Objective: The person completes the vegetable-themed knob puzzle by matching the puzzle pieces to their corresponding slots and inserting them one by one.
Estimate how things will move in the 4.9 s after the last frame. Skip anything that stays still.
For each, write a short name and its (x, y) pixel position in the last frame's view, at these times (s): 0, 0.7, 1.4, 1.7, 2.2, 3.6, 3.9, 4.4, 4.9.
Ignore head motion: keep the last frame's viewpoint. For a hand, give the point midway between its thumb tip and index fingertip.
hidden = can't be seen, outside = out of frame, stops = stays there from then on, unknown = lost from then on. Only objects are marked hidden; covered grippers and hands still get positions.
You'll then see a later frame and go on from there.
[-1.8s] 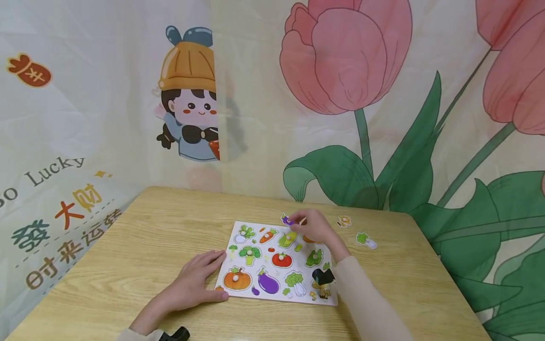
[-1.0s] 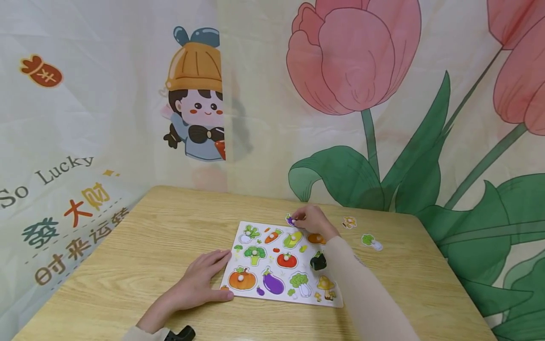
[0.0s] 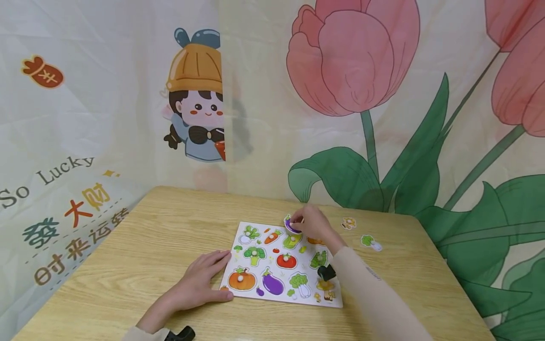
purple eggplant puzzle piece: (292, 225) (284, 260) (274, 280) stops
right hand: (277, 224) (268, 257) (259, 276) (256, 279) (254, 279) (257, 281) (265, 275) (300, 258) (337, 241)

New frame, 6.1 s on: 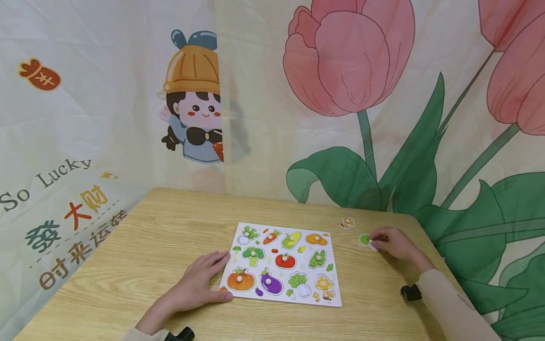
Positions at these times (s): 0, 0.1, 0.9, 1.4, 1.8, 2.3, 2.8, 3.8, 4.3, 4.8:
green and white cabbage puzzle piece: (368, 242) (368, 241) (350, 248) (328, 263) (312, 275) (300, 283) stops
right hand: (354, 240) (354, 240) (336, 247) (316, 262) (299, 273) (288, 281) (285, 283) (285, 283) (302, 256) (326, 226)

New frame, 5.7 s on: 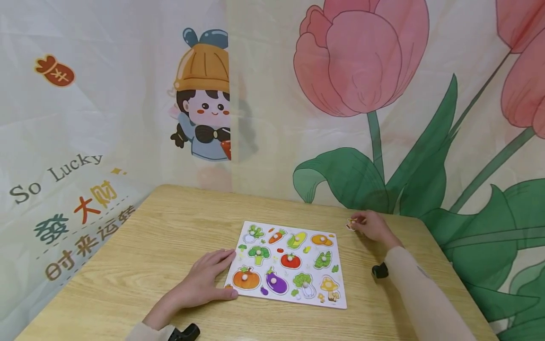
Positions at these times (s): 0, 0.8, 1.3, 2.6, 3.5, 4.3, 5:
yellow mushroom puzzle piece: (352, 224) (350, 227) (342, 238) (330, 286) (330, 288) (331, 288) hidden
right hand: (336, 220) (336, 222) (327, 233) (312, 280) (313, 284) (312, 284) unknown

